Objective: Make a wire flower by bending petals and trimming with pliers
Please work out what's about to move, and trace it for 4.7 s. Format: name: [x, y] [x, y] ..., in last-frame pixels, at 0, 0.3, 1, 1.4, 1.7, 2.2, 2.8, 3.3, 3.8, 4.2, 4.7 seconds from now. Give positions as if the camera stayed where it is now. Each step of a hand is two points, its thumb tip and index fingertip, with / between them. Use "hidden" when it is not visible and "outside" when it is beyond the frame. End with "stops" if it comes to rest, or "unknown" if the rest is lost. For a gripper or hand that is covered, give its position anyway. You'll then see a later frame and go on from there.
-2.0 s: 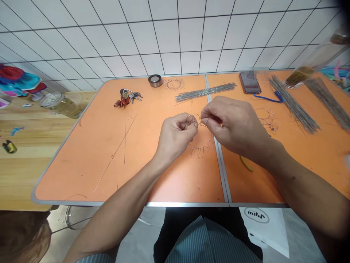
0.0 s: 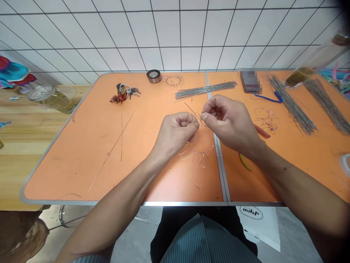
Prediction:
looped wire flower: [199, 139] [198, 138] [201, 136] [200, 134] [201, 135] [201, 135] [196, 123] [195, 118] [195, 115] [198, 117] [198, 117]
left hand: [199, 125]/[196, 130] [198, 121]/[193, 129] [201, 121]/[199, 126] [199, 122]/[199, 126] [200, 123]/[199, 128] [198, 121]/[198, 125] [192, 117]/[192, 120] [187, 114]/[192, 117] [186, 115]/[192, 116] [187, 116]/[194, 122] [187, 116]/[195, 122]
right hand: [204, 118]/[206, 118] [200, 113]/[206, 113] [204, 115]/[210, 114] [203, 116]/[209, 117] [200, 116]/[207, 119] [202, 113]/[209, 115] [206, 117]/[210, 121] [207, 118]/[208, 123] [211, 118]/[209, 126] [214, 118]/[213, 130] [214, 116]/[214, 129]

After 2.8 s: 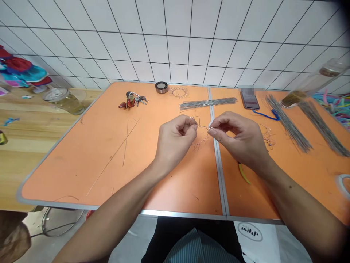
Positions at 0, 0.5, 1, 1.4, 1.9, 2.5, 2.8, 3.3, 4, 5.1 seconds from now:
looped wire flower: [200, 134] [199, 130] [199, 128] [203, 130] [202, 130] [200, 134] [199, 142] [201, 146] [199, 149] [201, 160]
left hand: [196, 128]/[196, 131] [192, 126]/[196, 128] [191, 127]/[197, 128] [192, 128]/[198, 134] [192, 128]/[199, 134] [195, 130]/[198, 133] [200, 132]/[199, 133] [203, 135]/[199, 137] [207, 134]/[192, 138] [209, 140]/[201, 146]
right hand: [209, 130]/[213, 134] [210, 131]/[211, 136] [214, 131]/[212, 138] [217, 132]/[215, 142] [217, 130]/[216, 142] [215, 124]/[213, 135] [217, 120]/[212, 130] [213, 123]/[213, 128] [202, 122]/[202, 122] [207, 134]/[207, 136]

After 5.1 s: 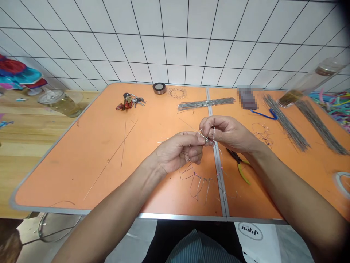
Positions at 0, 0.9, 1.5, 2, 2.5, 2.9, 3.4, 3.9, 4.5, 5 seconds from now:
looped wire flower: [200, 161] [200, 157] [200, 147] [198, 147] [199, 144] [199, 143] [201, 145] stops
left hand: [208, 141]/[200, 147] [209, 134]/[211, 142] [210, 141]/[205, 130] [204, 140]/[201, 141] [201, 138]/[199, 140] [201, 136]/[198, 138] [201, 137]/[200, 137] [201, 138]/[201, 138] [200, 138]/[200, 138] [203, 138]/[199, 141]
right hand: [206, 135]/[206, 137] [209, 133]/[214, 136] [202, 137]/[218, 141] [195, 138]/[214, 137] [191, 132]/[209, 134] [194, 128]/[209, 131] [200, 129]/[209, 133] [202, 130]/[207, 135] [200, 130]/[209, 132] [198, 132]/[209, 132]

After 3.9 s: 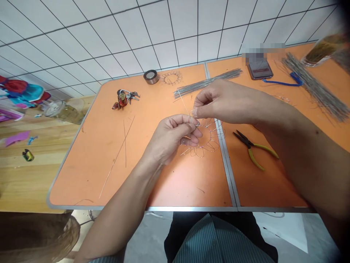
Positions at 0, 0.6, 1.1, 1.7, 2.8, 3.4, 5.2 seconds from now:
left hand: [197, 126]/[197, 126] [197, 127]/[197, 127] [200, 126]/[196, 130] [197, 121]/[193, 126] [194, 120]/[190, 126] [197, 121]/[189, 129] unknown
right hand: [199, 116]/[204, 121] [196, 116]/[207, 118] [194, 119]/[207, 118] [194, 115]/[203, 114] [190, 121]/[188, 110] [191, 122]/[194, 118] [189, 128]/[194, 117]

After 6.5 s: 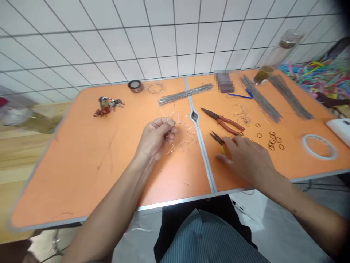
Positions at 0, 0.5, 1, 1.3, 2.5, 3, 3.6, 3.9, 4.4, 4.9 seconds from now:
looped wire flower: [179, 135] [178, 129] [176, 127] [175, 127] [180, 132] [184, 142] [183, 143] [183, 143] [184, 145] [180, 134]
yellow-handled pliers: [223, 145] [221, 147] [217, 147] [195, 130] [204, 120] [191, 114] [191, 112] [191, 112] [191, 112] [205, 130]
left hand: [177, 123]/[172, 127] [174, 120]/[171, 123] [174, 118]/[170, 121] [172, 117]/[167, 120] [180, 122]/[176, 125] [190, 133]/[188, 136] [190, 133]/[187, 135] [190, 134]/[187, 137] [190, 134]/[186, 136] [180, 123]/[176, 126]
right hand: [223, 151]/[228, 144] [224, 150]/[226, 152] [217, 148]/[218, 151] [207, 134]/[199, 137] [197, 124]/[196, 123] [191, 127]/[188, 123] [190, 127]/[187, 121] [190, 127]/[187, 120] [187, 125]/[186, 119] [199, 128]/[206, 132]

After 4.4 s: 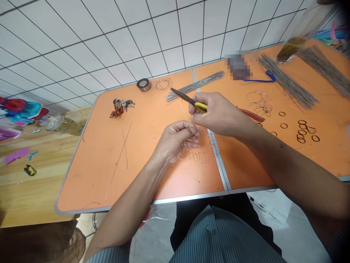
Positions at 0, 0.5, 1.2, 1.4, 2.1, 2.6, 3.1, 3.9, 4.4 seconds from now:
looped wire flower: [193, 142] [188, 130] [185, 125] [185, 126] [194, 138] [195, 138] [189, 134] [189, 131] [188, 129]
yellow-handled pliers: [198, 104] [216, 124] [208, 124] [210, 128] [207, 102] [203, 106] [227, 107] [212, 122] [209, 122]
left hand: [199, 130]/[195, 131] [187, 118]/[183, 121] [184, 115]/[181, 120] [184, 115]/[181, 120] [197, 126]/[192, 128] [196, 126]/[192, 128] [190, 120]/[187, 125] stops
right hand: [195, 120]/[193, 114] [208, 122]/[217, 126] [202, 124]/[214, 128] [204, 127]/[213, 130] [192, 122]/[203, 113] [189, 124]/[199, 115] [212, 107]/[217, 115] [208, 125]/[223, 132] [208, 123]/[221, 131]

